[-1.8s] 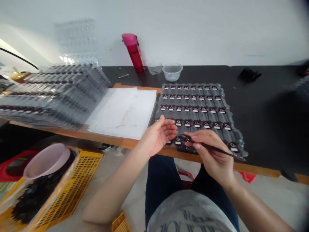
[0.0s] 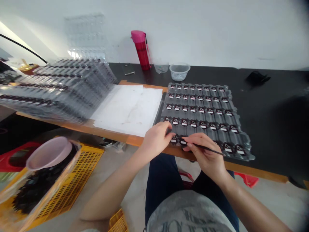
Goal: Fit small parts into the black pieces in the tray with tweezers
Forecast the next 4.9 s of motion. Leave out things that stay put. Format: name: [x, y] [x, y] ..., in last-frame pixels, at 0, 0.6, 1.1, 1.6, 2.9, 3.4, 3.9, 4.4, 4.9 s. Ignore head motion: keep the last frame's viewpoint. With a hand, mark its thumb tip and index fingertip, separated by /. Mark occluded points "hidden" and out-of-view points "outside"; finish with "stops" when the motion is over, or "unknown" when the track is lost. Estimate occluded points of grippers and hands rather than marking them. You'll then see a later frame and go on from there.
black tweezers: [204, 148] [202, 149] [201, 149] [209, 150] [206, 150] [210, 152] [191, 144] [187, 143] [185, 142]
left hand: [173, 133]/[172, 131] [174, 134]/[171, 131] [175, 135]/[172, 131] [174, 136]/[172, 130] [165, 120]/[176, 126] [163, 119]/[174, 125] [164, 131]/[159, 121] [166, 133]/[162, 122] [166, 133]/[162, 123]
right hand: [191, 144]/[185, 142] [189, 145]/[183, 142] [188, 146]/[182, 144] [194, 146]/[189, 143] [191, 148]/[187, 145] [196, 149]/[193, 146] [179, 142]/[172, 139] [177, 141]/[170, 139] [176, 142]/[169, 139]

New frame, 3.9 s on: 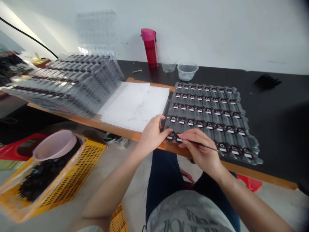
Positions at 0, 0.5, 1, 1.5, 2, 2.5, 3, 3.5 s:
black tweezers: [199, 144] [195, 142] [193, 142] [192, 142] [276, 133] [295, 159] [271, 142] [277, 145]
clear tray of black pieces: [209, 118] [209, 118] [209, 118] [209, 118] [209, 118] [207, 117] [203, 117] [205, 121]
left hand: [170, 129]/[166, 120] [171, 132]/[168, 121] [172, 132]/[169, 121] [171, 133]/[169, 121] [171, 129]/[167, 120] [169, 114]/[165, 121] [172, 114]/[166, 114] [175, 112]/[170, 119]
right hand: [186, 141]/[179, 138] [184, 140]/[177, 138] [183, 140]/[176, 138] [182, 140]/[175, 137] [267, 128]/[262, 123] [274, 141]/[269, 140] [260, 139]/[251, 137] [264, 138]/[255, 137]

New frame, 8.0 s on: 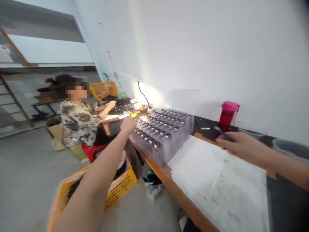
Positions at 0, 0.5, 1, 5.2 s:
black tweezers: [227, 136] [201, 127] [184, 121] hidden
clear tray of black pieces: [162, 125] [158, 128] [159, 128] outside
left hand: [138, 120]/[135, 122] [139, 120]/[135, 122] [138, 120]/[135, 122] outside/[302, 141]

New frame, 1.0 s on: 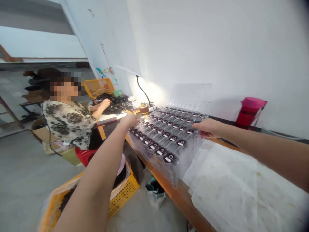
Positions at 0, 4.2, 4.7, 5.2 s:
left hand: [140, 121]/[137, 124] outside outside outside

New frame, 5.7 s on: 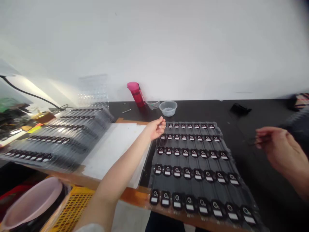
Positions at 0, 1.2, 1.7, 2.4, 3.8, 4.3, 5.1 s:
black tweezers: [266, 140] [200, 133] [201, 135] [237, 122] [227, 122] stops
left hand: [163, 118]/[164, 120] [177, 135]/[179, 139] [177, 135]/[180, 139] [165, 130]/[167, 133] stops
right hand: [267, 128]/[259, 133] [188, 138]/[187, 136] [188, 138]/[186, 137] [225, 121]/[225, 120] [219, 122]/[217, 122] stops

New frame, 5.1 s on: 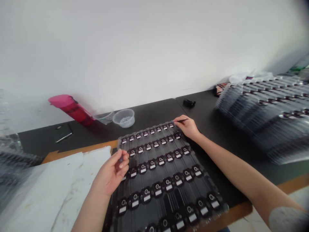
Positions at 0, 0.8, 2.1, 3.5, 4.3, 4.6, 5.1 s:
black tweezers: [181, 121] [181, 121] [162, 132] [179, 121] [176, 124] stops
right hand: [176, 122]/[174, 122] [176, 122]/[174, 122] [150, 139]/[150, 135] [170, 122]/[169, 122] [170, 125]/[168, 124] stops

